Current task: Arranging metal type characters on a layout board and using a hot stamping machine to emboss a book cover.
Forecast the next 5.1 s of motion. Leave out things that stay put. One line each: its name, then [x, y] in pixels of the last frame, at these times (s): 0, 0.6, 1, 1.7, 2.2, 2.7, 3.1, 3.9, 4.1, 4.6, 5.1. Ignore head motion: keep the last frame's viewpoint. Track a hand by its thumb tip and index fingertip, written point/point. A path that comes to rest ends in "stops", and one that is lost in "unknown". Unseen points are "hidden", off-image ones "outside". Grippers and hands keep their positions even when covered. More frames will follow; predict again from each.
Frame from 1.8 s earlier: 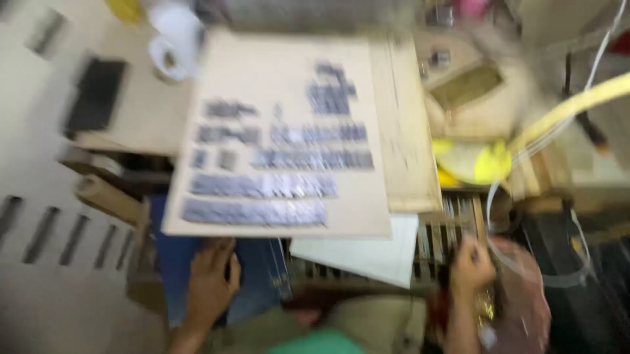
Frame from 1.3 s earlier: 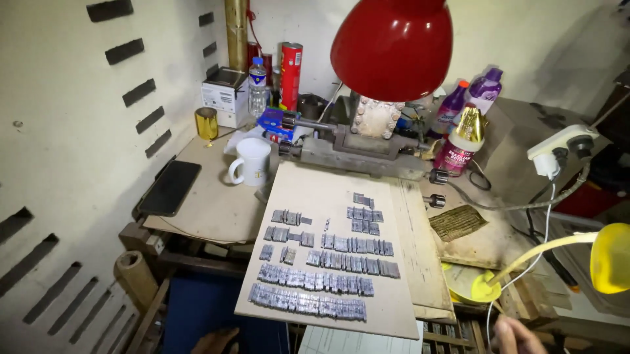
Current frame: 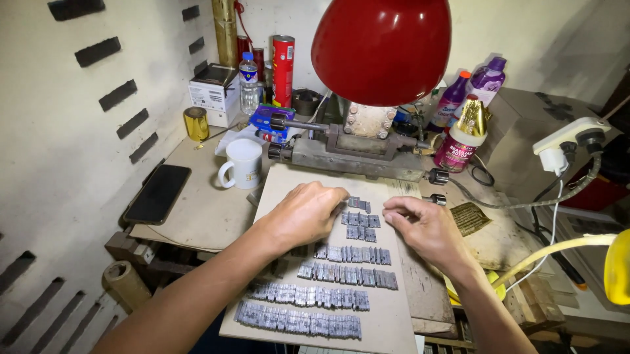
small cluster of metal type: [358, 205] [360, 205] [360, 204] [346, 199] [324, 195] [315, 202] [310, 200] hidden hidden hidden hidden
short row of metal type: [360, 220] [360, 220] [360, 220] [360, 220] [360, 220] [360, 220] [360, 220] [361, 220] [360, 216] [359, 209] [355, 208]
left hand: [334, 209]/[337, 213] [336, 202]/[342, 206] [336, 203]/[340, 208] [321, 198]/[326, 201] [299, 196]/[306, 200] [290, 203]/[298, 209] [288, 203]/[295, 211] [322, 228]/[328, 232] [322, 229]/[328, 231] [321, 217]/[328, 222] [324, 219]/[329, 223]
right hand: [391, 218]/[384, 208] [370, 212]/[365, 206] [368, 211]/[363, 201] [352, 208]/[346, 205] [327, 204]/[324, 196] [318, 207]/[316, 201] [314, 206]/[312, 201] [381, 233]/[372, 200] [376, 226]/[368, 197] [382, 214]/[371, 186] [372, 222]/[370, 183]

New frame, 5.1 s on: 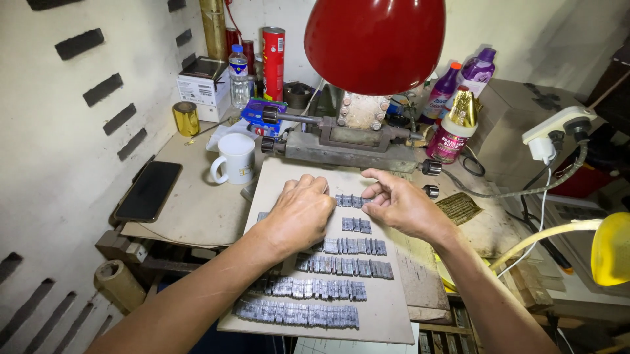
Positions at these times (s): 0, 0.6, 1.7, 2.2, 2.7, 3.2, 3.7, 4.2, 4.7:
square metal spacer block: [367, 202] [409, 240] [415, 252] stops
thin metal type piece: hidden hidden hidden hidden [336, 198] [369, 213] [403, 228] stops
left hand: [318, 212]/[323, 216] [299, 226]/[307, 217] [334, 206]/[337, 193] [334, 204]/[335, 194] [332, 200]/[333, 191] [401, 221]/[413, 212] [345, 195]/[354, 186] [342, 210]/[349, 193] [341, 209]/[354, 180]
right hand: [367, 214]/[363, 175] [412, 248]/[405, 211] [432, 283]/[439, 229] [431, 284]/[438, 233] [432, 284]/[435, 234] [431, 284]/[434, 236] [431, 285]/[432, 241] stops

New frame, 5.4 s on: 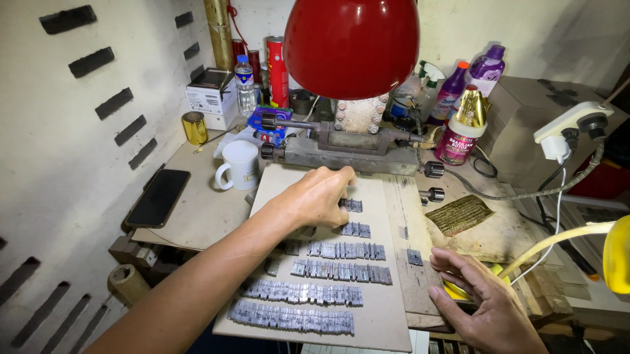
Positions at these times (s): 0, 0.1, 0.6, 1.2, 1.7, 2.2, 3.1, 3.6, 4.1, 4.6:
thin metal type piece: hidden hidden hidden hidden hidden hidden [350, 202] [427, 218] [415, 233] [414, 236]
left hand: [340, 215]/[348, 188] [340, 215]/[348, 192] [340, 216]/[351, 188] [341, 216]/[346, 190] [339, 214]/[345, 186] [340, 212]/[350, 188] [356, 210]/[369, 199] [423, 219]/[423, 195] [320, 196]/[326, 188] [323, 200]/[339, 196]
right hand: [432, 293]/[432, 251] [432, 293]/[432, 251] [431, 293]/[431, 251] [431, 293]/[430, 252] [431, 293]/[429, 256] [432, 294]/[429, 256] [440, 275]/[436, 247] [433, 237]/[437, 222] [420, 240]/[427, 223] [426, 240]/[427, 227]

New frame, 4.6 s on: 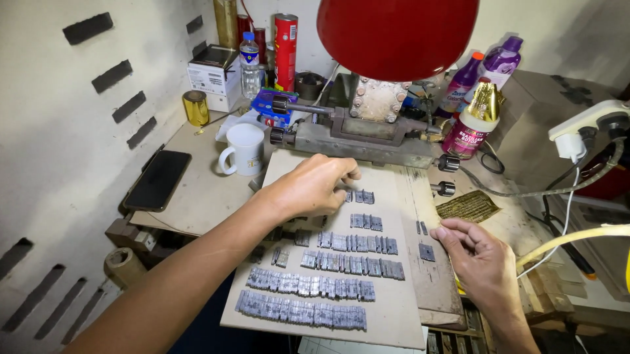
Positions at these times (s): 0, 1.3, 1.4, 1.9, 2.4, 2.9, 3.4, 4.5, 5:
thin metal type piece: hidden hidden hidden hidden hidden hidden [366, 197] [462, 219] [443, 230]
left hand: [335, 189]/[351, 186] [365, 211]/[374, 193] [365, 215]/[372, 191] [362, 210]/[364, 202] [363, 213]/[371, 191] [366, 209]/[372, 188] [364, 211]/[378, 185] [466, 225]/[463, 211] [403, 240]/[415, 227]
right hand: [438, 235]/[439, 221] [448, 241]/[447, 232] [448, 242]/[448, 235] [445, 241]/[450, 235] [445, 250]/[441, 240] [446, 247]/[443, 234] [444, 247]/[441, 235] [459, 232]/[463, 220] [446, 236]/[458, 227]

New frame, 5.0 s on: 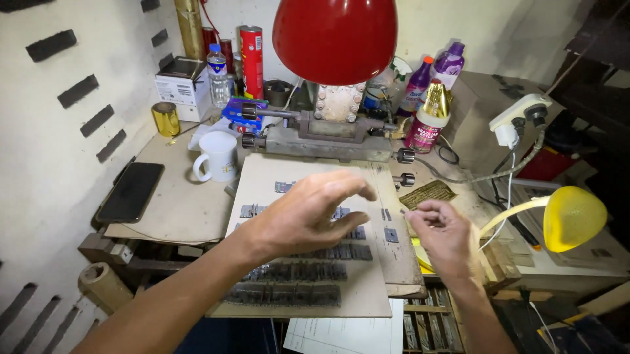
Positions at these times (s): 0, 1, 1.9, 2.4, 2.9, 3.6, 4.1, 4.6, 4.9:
left hand: [364, 217]/[373, 204] [295, 197]/[300, 193] [291, 200]/[297, 195] [287, 204]/[294, 194] [284, 208]/[290, 198] [273, 209]/[280, 203] [275, 212]/[283, 200] [267, 211]/[276, 201] [267, 212]/[275, 202]
right hand: [408, 217]/[417, 208] [368, 207]/[362, 198] [340, 200]/[334, 177] [341, 199]/[334, 177] [350, 198]/[339, 172] [339, 196]/[331, 170] [335, 195]/[329, 169] [325, 197]/[316, 169] [328, 201]/[317, 173]

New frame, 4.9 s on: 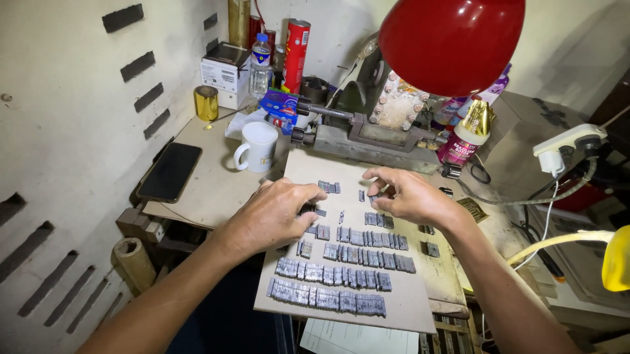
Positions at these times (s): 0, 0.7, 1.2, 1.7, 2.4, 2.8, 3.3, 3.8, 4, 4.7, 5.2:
left hand: [316, 213]/[323, 204] [322, 216]/[327, 203] [327, 218]/[330, 206] [319, 217]/[327, 202] [314, 218]/[320, 205] [328, 223]/[334, 209] [338, 222]/[347, 210] [326, 223]/[333, 212] [324, 224]/[330, 212] [315, 223]/[323, 211] [314, 223]/[322, 212]
right hand: [375, 209]/[363, 179] [368, 207]/[368, 174] [364, 205]/[366, 176] [367, 206]/[369, 181] [410, 193]/[404, 181] [407, 211]/[401, 193] [398, 205]/[388, 189] [389, 205]/[380, 178] [392, 204]/[383, 178] [384, 203]/[391, 191] [386, 203]/[392, 190]

